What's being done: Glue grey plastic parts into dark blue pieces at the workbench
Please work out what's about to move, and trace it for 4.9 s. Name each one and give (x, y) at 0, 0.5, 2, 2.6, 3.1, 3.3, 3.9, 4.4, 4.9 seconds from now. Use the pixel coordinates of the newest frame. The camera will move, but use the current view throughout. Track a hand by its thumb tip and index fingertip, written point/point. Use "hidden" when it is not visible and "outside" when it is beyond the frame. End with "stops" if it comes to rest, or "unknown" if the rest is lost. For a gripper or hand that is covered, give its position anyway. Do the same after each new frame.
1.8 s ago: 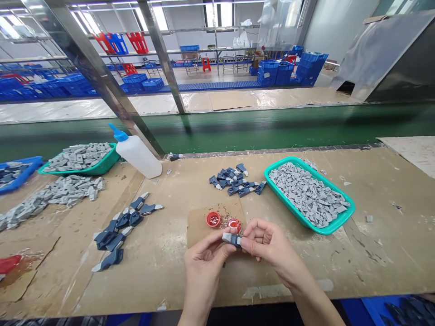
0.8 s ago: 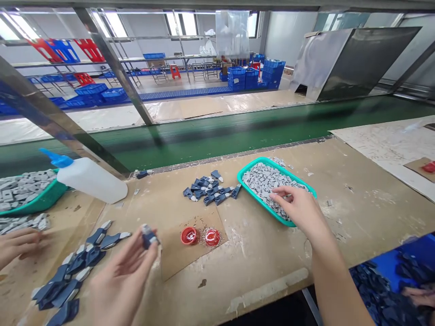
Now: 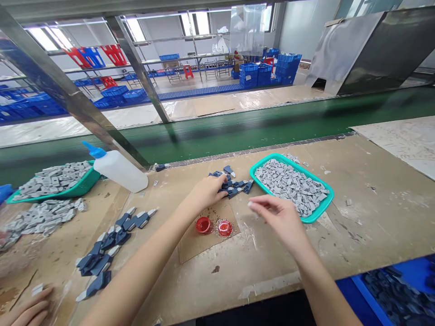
dark blue plastic piece: (223, 185) (187, 197) (227, 229) (134, 219) hidden hidden hidden hidden hidden
dark blue plastic piece: hidden hidden hidden hidden (238, 187) (232, 184) (197, 225) (219, 230) (222, 229)
small grey plastic part: (251, 205) (222, 227) hidden hidden hidden hidden hidden hidden hidden
small grey plastic part: hidden hidden hidden hidden (241, 220) (227, 227) (227, 224) (226, 230) hidden
left hand: (228, 192)/(228, 184) (185, 200)/(190, 191) (237, 243)/(234, 223) (128, 227)/(130, 210) (238, 196)/(238, 187) (231, 192)/(236, 184) (194, 226)/(189, 215) (220, 234)/(214, 221) (233, 241)/(223, 219)
right hand: (252, 204)/(250, 203) (223, 226)/(227, 230) (235, 234)/(244, 236) (293, 193)/(292, 195) (242, 219)/(243, 221) (226, 226)/(227, 228) (226, 224)/(231, 226) (226, 230)/(233, 231) (230, 231)/(231, 235)

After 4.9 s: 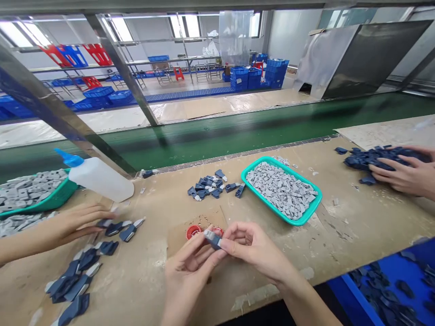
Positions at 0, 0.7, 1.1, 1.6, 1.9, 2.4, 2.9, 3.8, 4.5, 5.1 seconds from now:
dark blue plastic piece: (213, 239) (127, 229) (134, 244) (134, 244) (134, 244) (134, 244) (134, 244) (134, 244) hidden hidden
dark blue plastic piece: (240, 191) (240, 191) (240, 188) (223, 184) (169, 222) (155, 258) (201, 253) (191, 233) hidden hidden
small grey plastic part: hidden hidden hidden (279, 200) (243, 226) (213, 239) (214, 248) hidden hidden hidden
left hand: (224, 253)/(214, 229) (130, 227)/(128, 205) (243, 193)/(240, 190) (227, 186)/(232, 180) (163, 228)/(167, 209) (148, 264)/(148, 249) (199, 258)/(193, 243) (203, 242)/(191, 220) (163, 209)/(160, 197) (177, 204)/(177, 193)
right hand: (220, 242)/(222, 246) (282, 194)/(281, 195) (287, 185)/(284, 191) (283, 196)/(274, 198) (243, 227)/(241, 229) (214, 239)/(218, 241) (214, 244)/(219, 247) (250, 212)/(244, 216) (283, 184)/(282, 185) (239, 219)/(241, 221)

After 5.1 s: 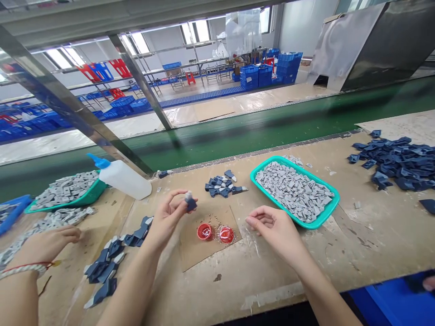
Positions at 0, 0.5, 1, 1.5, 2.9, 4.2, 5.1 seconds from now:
dark blue plastic piece: (190, 203) (170, 242) (180, 251) (215, 247) (150, 217) hidden hidden
dark blue plastic piece: hidden hidden hidden hidden hidden (168, 230) (185, 246)
small grey plastic part: (247, 221) (224, 233) (222, 236) (224, 244) hidden hidden hidden
small grey plastic part: hidden hidden hidden hidden hidden (273, 192) (222, 236)
left hand: (187, 202)/(188, 192) (169, 245)/(171, 235) (182, 255)/(175, 244) (220, 249)/(212, 237) (149, 219)/(155, 210) (177, 227)/(177, 221) (186, 251)/(181, 239)
right hand: (246, 218)/(248, 220) (227, 230)/(232, 233) (221, 233)/(229, 237) (225, 242)/(232, 247) (291, 189)/(289, 192) (275, 192)/(273, 195) (223, 234)/(229, 237)

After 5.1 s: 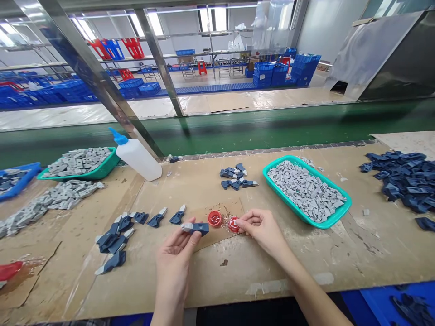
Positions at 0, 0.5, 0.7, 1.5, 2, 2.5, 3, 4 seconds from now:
dark blue plastic piece: (198, 227) (232, 228) (235, 234) (162, 212) hidden hidden hidden hidden
dark blue plastic piece: hidden hidden hidden hidden (228, 181) (215, 182) (177, 207) (237, 235)
small grey plastic part: hidden hidden hidden hidden (301, 194) (248, 216) (233, 223) hidden
left hand: (200, 231)/(193, 220) (236, 231)/(227, 223) (237, 238)/(231, 229) (174, 215)/(165, 200) (204, 183)/(202, 176) (222, 186)/(219, 182) (173, 208)/(179, 202) (237, 240)/(235, 224)
right hand: (235, 221)/(239, 225) (240, 226)/(243, 231) (239, 231)/(245, 232) (304, 194)/(301, 194) (302, 194)/(306, 196) (249, 215)/(250, 218) (234, 223)/(237, 226) (241, 239)/(250, 236)

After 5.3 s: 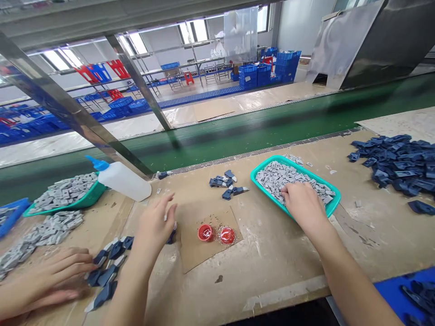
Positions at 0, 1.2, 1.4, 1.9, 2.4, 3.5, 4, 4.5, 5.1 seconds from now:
dark blue plastic piece: (228, 194) (156, 238) (161, 249) (192, 253) (199, 253) (217, 255) (190, 231) (150, 221) hidden
left hand: (175, 205)/(176, 194) (157, 240)/(157, 227) (165, 255)/(162, 244) (174, 255)/(172, 247) unknown
right hand: (286, 192)/(284, 197) (225, 236)/(231, 239) (222, 235)/(229, 239) (231, 231)/(236, 235) (234, 234)/(238, 237) (219, 253)/(227, 248) (264, 205)/(259, 206) (282, 191)/(284, 191) (293, 184)/(291, 185)

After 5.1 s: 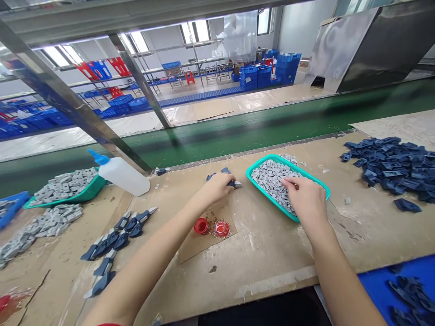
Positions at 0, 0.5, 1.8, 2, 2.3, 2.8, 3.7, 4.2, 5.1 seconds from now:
dark blue plastic piece: (233, 184) (172, 216) (207, 242) (213, 244) (217, 242) (189, 229) (155, 212) stops
dark blue plastic piece: hidden hidden hidden hidden hidden hidden (219, 178) (199, 188) (162, 236)
small grey plastic part: (283, 181) (219, 227) (214, 242) (219, 246) hidden hidden hidden hidden hidden
small grey plastic part: hidden hidden hidden hidden hidden hidden hidden (256, 204) (219, 229)
left hand: (233, 187)/(237, 184) (173, 219)/(166, 210) (210, 247)/(205, 234) (217, 249)/(214, 237) (226, 253)/(222, 230) unknown
right hand: (285, 180)/(283, 182) (219, 227)/(221, 232) (212, 243)/(235, 233) (216, 246)/(232, 236) (219, 248)/(231, 239) (286, 186)/(279, 184) (279, 179)/(278, 178) (259, 204)/(258, 205) (219, 229)/(224, 232)

